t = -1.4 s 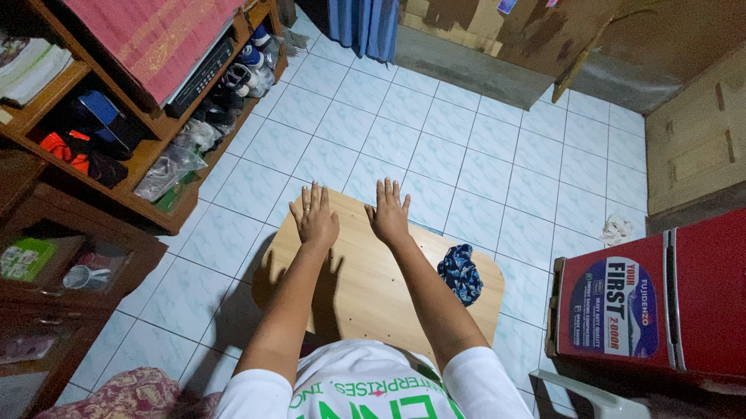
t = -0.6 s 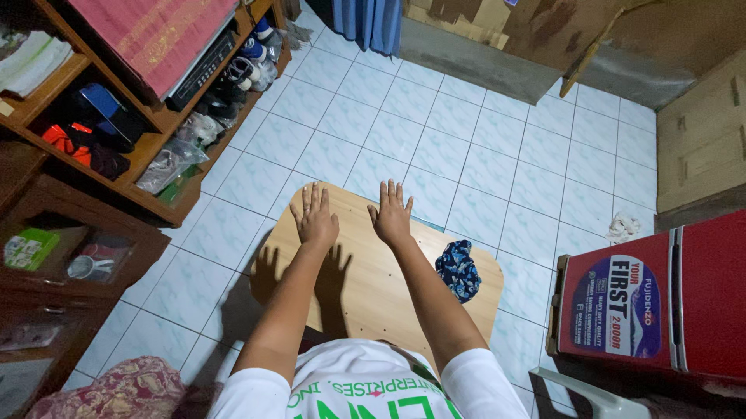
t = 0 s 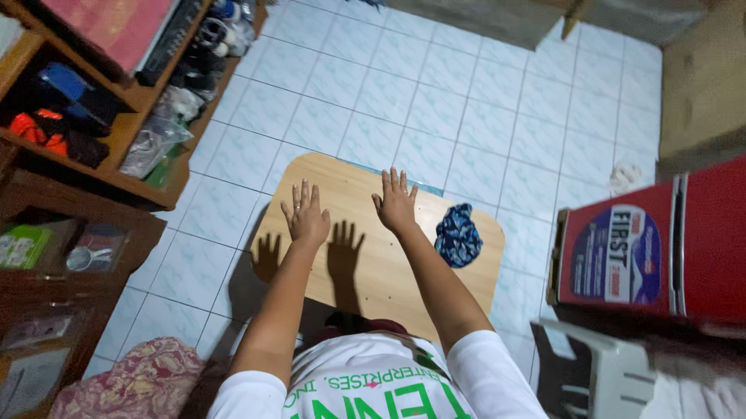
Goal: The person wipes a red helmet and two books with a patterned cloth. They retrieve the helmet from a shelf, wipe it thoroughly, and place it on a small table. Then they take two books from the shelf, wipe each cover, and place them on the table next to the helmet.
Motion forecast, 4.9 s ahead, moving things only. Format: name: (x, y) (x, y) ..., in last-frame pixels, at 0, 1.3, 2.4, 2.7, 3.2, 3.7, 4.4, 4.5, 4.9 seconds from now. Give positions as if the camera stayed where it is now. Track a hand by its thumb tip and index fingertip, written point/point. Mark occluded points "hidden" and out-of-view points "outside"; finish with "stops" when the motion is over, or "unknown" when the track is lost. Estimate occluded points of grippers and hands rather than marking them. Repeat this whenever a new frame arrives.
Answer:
blue patterned cloth: (458, 236) (408, 227) (379, 143) (373, 94) (386, 21) outside stops
small wooden folding table: (375, 247) (373, 262) (354, 196) (354, 152) (373, 86) (377, 51) (383, 54) stops
left hand: (326, 211)/(314, 185) (280, 291)/(261, 283) (263, 236)/(269, 243) (269, 198)/(274, 209) (287, 122)/(294, 132) (300, 81)/(304, 92) (304, 70)/(309, 84) stops
right hand: (374, 196)/(386, 172) (411, 234)/(422, 214) (388, 153)/(407, 143) (381, 111)/(401, 100) (394, 44)/(413, 36) (392, 9)/(408, 4) stops

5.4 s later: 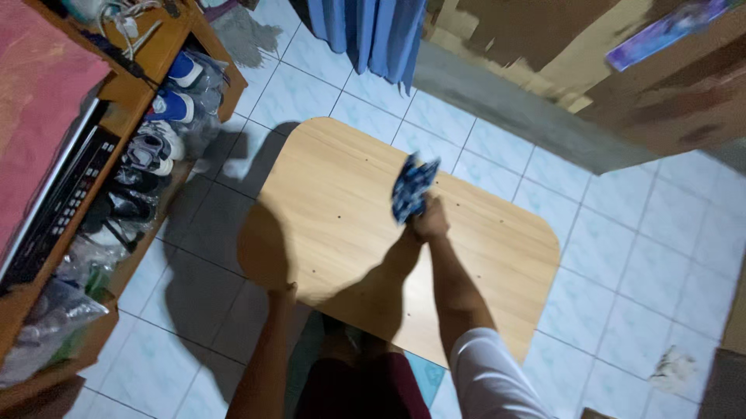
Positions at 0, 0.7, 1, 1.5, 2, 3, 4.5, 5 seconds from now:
blue patterned cloth: (413, 190) (242, 293) (99, 362) outside outside outside outside outside
left hand: (280, 264)/(290, 266) (224, 275)/(260, 261) (64, 351)/(84, 318) outside outside outside outside outside
right hand: (414, 211)/(424, 189) (240, 317)/(245, 281) (111, 377)/(113, 338) outside outside outside outside outside

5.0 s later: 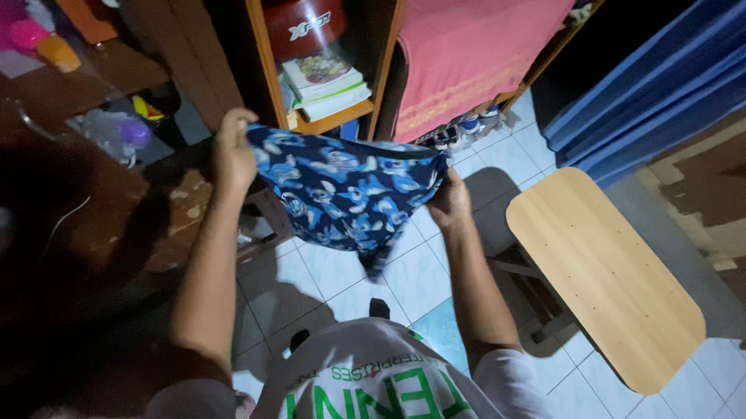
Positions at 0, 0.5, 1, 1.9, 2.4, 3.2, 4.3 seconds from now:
blue patterned cloth: (347, 196) (357, 144) (372, 194) (394, 165) (407, 163) (401, 143) (357, 119)
left hand: (241, 120)/(251, 120) (234, 124)/(271, 120) (305, 168)/(304, 157) (311, 103)/(326, 105) (415, 145)/(393, 135) (347, 107)/(340, 94) (267, 27)/(265, 23)
right hand: (441, 164)/(425, 162) (454, 146)/(456, 131) (453, 152)/(454, 134) (488, 117)/(477, 118) (415, 164)/(400, 152) (426, 123)/(404, 120) (377, 96)/(349, 88)

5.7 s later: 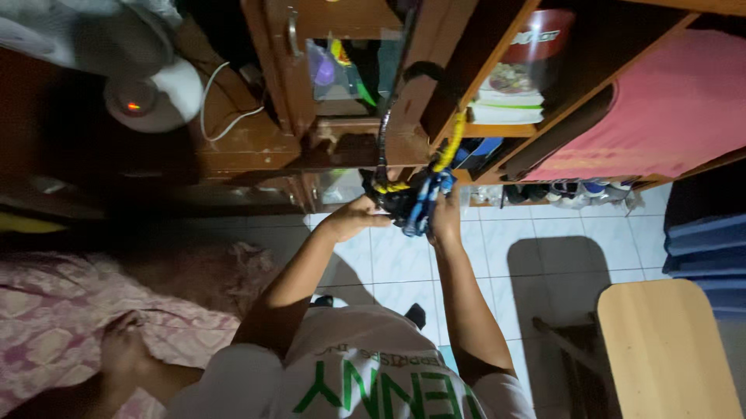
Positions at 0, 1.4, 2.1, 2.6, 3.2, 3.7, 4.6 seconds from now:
blue patterned cloth: (427, 203) (349, 209) (385, 186) (484, 149) (552, 145) (506, 109) (496, 72)
black and yellow tool: (402, 163) (249, 136) (253, 117) (253, 117) hidden hidden hidden
left hand: (387, 221)/(396, 191) (258, 140)/(269, 144) (249, 133)/(258, 136) (401, 156)/(393, 143) (462, 79)/(466, 83) (466, 73)/(466, 70) (447, 120)/(448, 121)
right hand: (435, 190)/(442, 174) (365, 196)/(356, 191) (402, 171)/(392, 161) (506, 143)/(496, 137) (584, 137)/(560, 129) (533, 99)/(516, 95) (509, 57)/(501, 64)

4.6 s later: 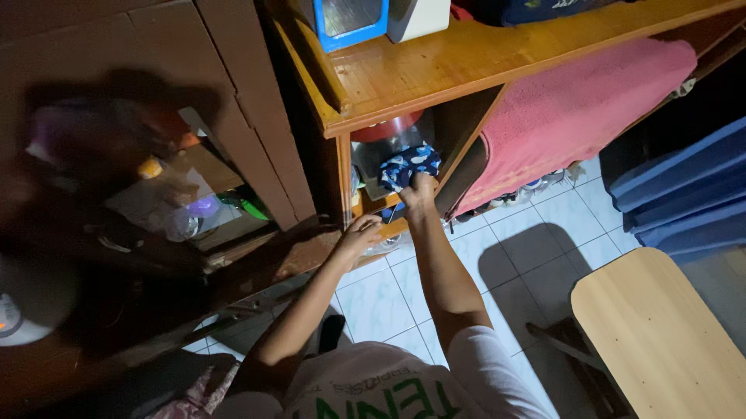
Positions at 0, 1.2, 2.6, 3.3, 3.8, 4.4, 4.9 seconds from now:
blue patterned cloth: (409, 166) (437, 242) (503, 317) (620, 335) (597, 294) (566, 262) (574, 333)
red helmet with visor: (387, 133) (412, 158) (489, 229) (608, 290) (674, 333) (611, 295) (668, 317)
left hand: (378, 225)/(380, 221) (355, 196)/(363, 185) (387, 218)/(409, 213) (533, 284)/(531, 259) (541, 322)/(545, 296) (536, 289)/(539, 261) (552, 314)/(521, 292)
right hand: (418, 148)/(412, 160) (454, 220)/(446, 233) (512, 300)/(505, 299) (604, 325)/(610, 305) (598, 257)/(578, 240) (569, 239)/(582, 217) (584, 269)/(567, 246)

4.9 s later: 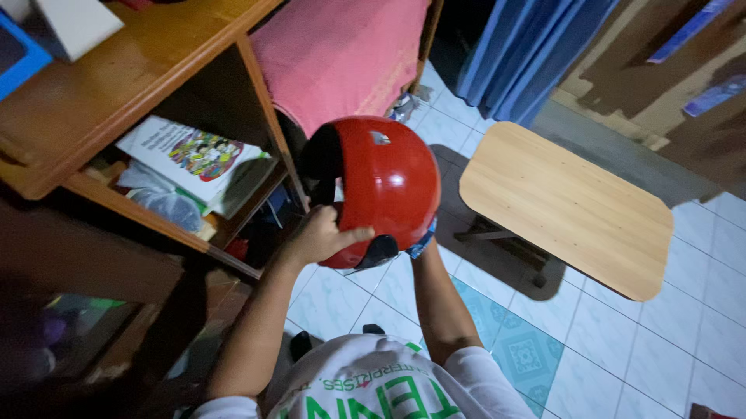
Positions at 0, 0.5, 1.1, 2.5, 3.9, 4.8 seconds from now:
blue patterned cloth: (424, 237) (401, 190) (369, 164) (372, 183) (393, 235) (394, 201)
red helmet with visor: (371, 190) (341, 192) (324, 182) (330, 201) (348, 171) (333, 164)
left hand: (373, 234)/(353, 228) (365, 216)/(350, 194) (351, 213)/(347, 190) (350, 246)/(350, 217) (337, 207)/(332, 174) (340, 188)/(347, 176)
right hand: (401, 181)/(387, 168) (367, 184)/(373, 154) (342, 182)/(365, 148) (357, 146)/(354, 147) (411, 191)/(394, 179) (363, 229)/(370, 200)

